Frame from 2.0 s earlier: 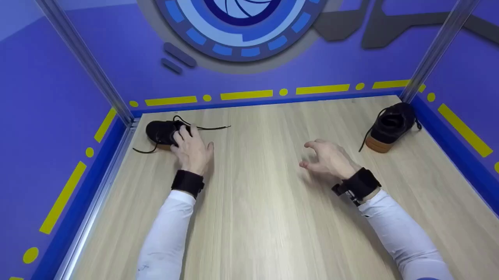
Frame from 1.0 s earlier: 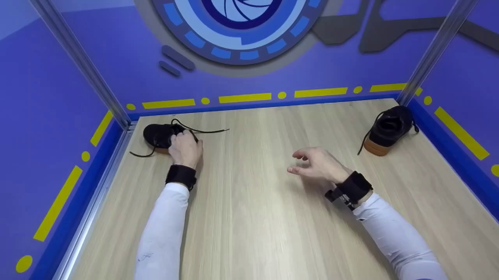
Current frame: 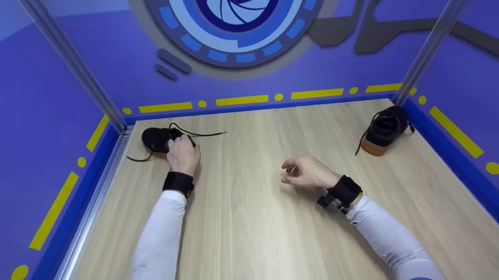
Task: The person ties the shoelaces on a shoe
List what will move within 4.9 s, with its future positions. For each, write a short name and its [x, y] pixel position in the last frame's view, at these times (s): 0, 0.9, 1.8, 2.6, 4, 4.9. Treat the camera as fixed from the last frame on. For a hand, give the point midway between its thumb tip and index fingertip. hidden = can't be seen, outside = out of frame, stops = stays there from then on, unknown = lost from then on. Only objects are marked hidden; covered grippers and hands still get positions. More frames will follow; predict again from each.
black sneaker with gum sole: [167, 141] [182, 140] [203, 142] [219, 148] [249, 162] [256, 169]
black shoelace: [172, 130] [186, 129] [204, 132] [219, 137] [247, 151] [254, 160]
left hand: [196, 146] [209, 147] [226, 152] [241, 160] [267, 182] [273, 195]
right hand: [285, 177] [285, 178] [283, 174] [277, 173] [270, 170] [273, 176]

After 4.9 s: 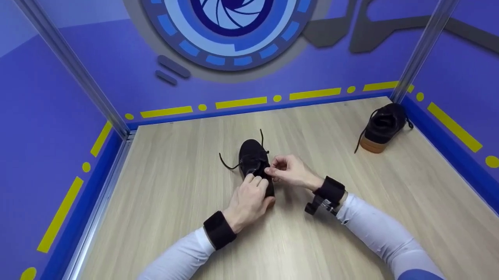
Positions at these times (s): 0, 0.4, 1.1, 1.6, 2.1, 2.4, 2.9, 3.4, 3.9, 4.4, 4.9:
black shoelace: [253, 159] [255, 159] [257, 159] [259, 155] [260, 151] [260, 147] [261, 144] [262, 139] stops
left hand: [273, 194] [269, 184] [251, 167] [254, 155] [255, 147] [258, 142] [263, 143] [266, 146] [269, 150] [267, 145] [263, 143]
right hand: [272, 175] [271, 167] [268, 159] [271, 149] [269, 142] [270, 139] [267, 137] [264, 134] [260, 136] [261, 136] [269, 143]

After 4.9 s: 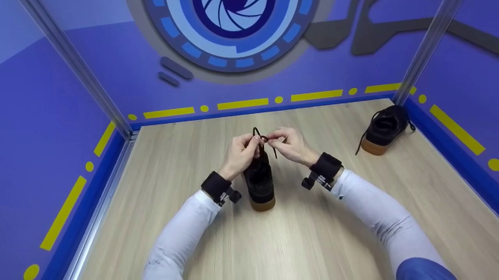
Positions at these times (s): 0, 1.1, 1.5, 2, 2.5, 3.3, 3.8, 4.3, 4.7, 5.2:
right hand: [269, 145] [265, 153] [264, 158] [264, 156] [262, 159] [263, 156] [266, 144] [268, 141] [267, 144] [265, 148]

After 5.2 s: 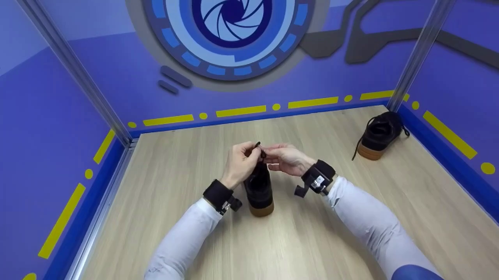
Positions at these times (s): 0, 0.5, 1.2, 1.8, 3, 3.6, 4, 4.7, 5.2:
black shoelace: [261, 152] [260, 151] [261, 144] [259, 148] [259, 154] [258, 155] [257, 156] [255, 161] [255, 165]
left hand: [264, 154] [263, 155] [262, 149] [246, 140] [243, 141] [232, 144] [228, 146] [218, 151] [217, 156]
right hand: [263, 154] [262, 155] [270, 138] [275, 131] [281, 130] [288, 130] [292, 130] [299, 132] [305, 135]

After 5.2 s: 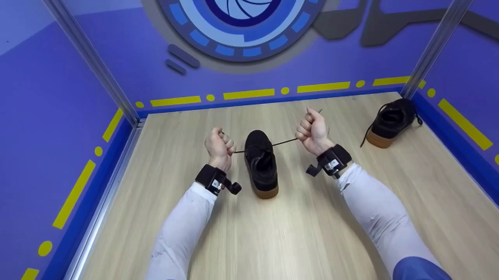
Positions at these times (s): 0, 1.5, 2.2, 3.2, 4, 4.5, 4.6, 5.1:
left hand: [223, 138] [260, 157] [257, 164] [262, 158] [263, 145] stops
right hand: [314, 119] [276, 148] [276, 155] [278, 157] [278, 158] [278, 159] [278, 159] [280, 155]

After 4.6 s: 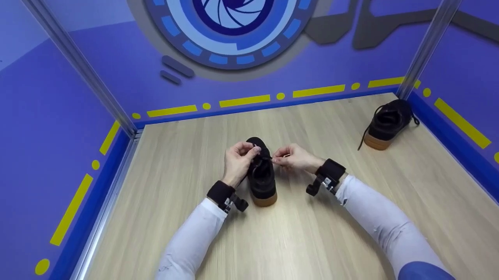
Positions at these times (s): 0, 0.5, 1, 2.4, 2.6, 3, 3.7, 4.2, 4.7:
black shoelace: [264, 156] [264, 155] [267, 150] [258, 143] [255, 144] [255, 148] [257, 153] stops
right hand: [275, 165] [277, 161] [277, 147] [251, 132] [245, 135] [243, 145] [261, 152] stops

